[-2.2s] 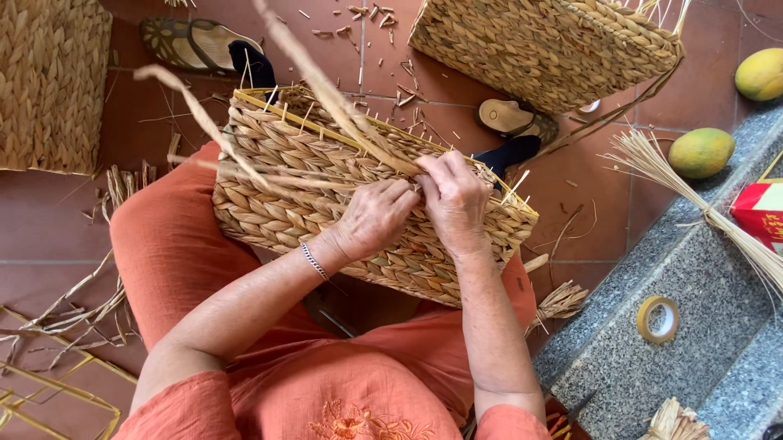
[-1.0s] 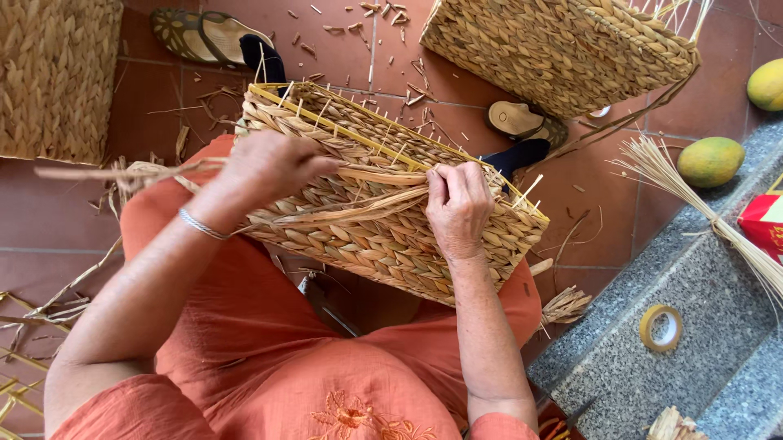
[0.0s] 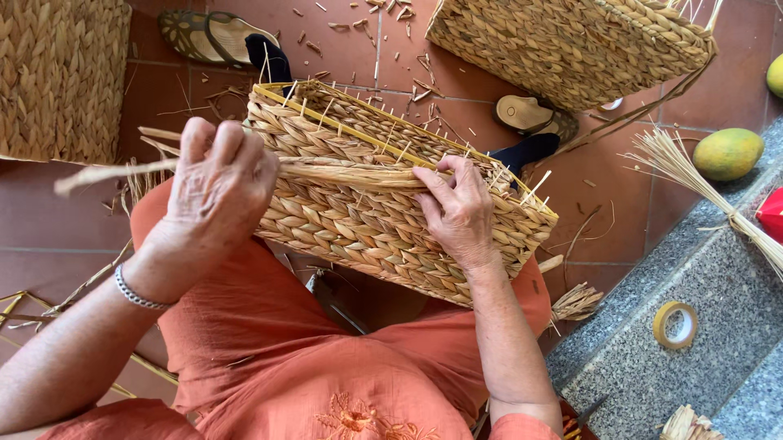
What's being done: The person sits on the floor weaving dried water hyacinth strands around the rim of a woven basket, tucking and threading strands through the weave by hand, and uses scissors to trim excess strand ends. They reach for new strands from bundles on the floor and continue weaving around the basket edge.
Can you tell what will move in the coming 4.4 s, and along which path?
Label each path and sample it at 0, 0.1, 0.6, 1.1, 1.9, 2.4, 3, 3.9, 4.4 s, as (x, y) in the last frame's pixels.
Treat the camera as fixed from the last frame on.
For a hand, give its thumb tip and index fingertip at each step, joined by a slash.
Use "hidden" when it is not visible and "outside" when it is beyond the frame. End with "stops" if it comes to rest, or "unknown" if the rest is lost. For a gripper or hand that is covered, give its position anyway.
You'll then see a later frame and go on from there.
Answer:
woven basket with yellow wire rim: (398, 198) (398, 198) (396, 195) (393, 185) (393, 190) (392, 185) (392, 188) (397, 181) (391, 188)
dried water hyacinth weaving strands: (294, 169) (295, 161) (362, 167) (412, 203) (420, 185) (417, 189) (432, 208) (385, 140) (424, 178)
left hand: (259, 173)/(261, 158) (254, 157)/(251, 150) (351, 132)/(363, 119) (408, 212)/(421, 187) (410, 148)/(422, 149) (416, 187)/(429, 191) (416, 181)/(412, 182) (375, 91)/(382, 69) (420, 182)/(421, 182)
right hand: (421, 197)/(418, 172) (418, 190)/(414, 170) (422, 201)/(422, 190) (431, 211)/(425, 197) (422, 222)/(422, 201) (404, 224)/(419, 206) (421, 222)/(441, 220) (418, 188)/(426, 179) (422, 180)/(439, 171)

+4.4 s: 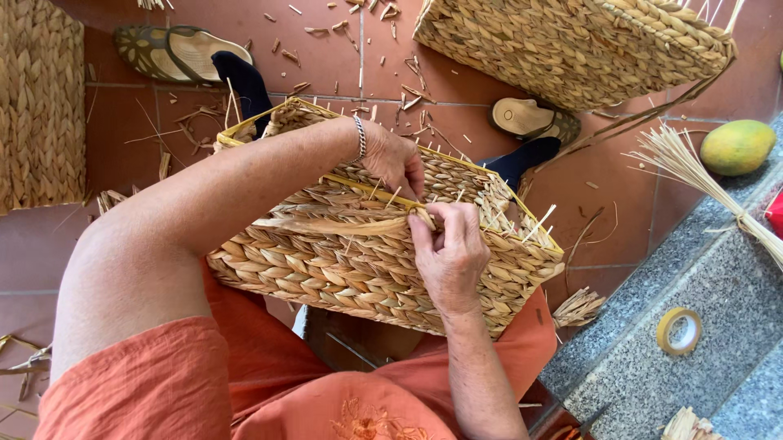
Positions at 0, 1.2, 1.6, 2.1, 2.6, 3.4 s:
left hand: (413, 210)/(414, 207) (331, 184)/(326, 174) (336, 185)/(326, 172) (354, 176)/(353, 165) (352, 220)/(354, 218) (215, 180)/(209, 180)
right hand: (413, 219)/(431, 212) (532, 269)/(538, 264) (535, 266)/(538, 257) (529, 264)/(537, 257) (525, 263)/(536, 258) (531, 257)/(535, 245)

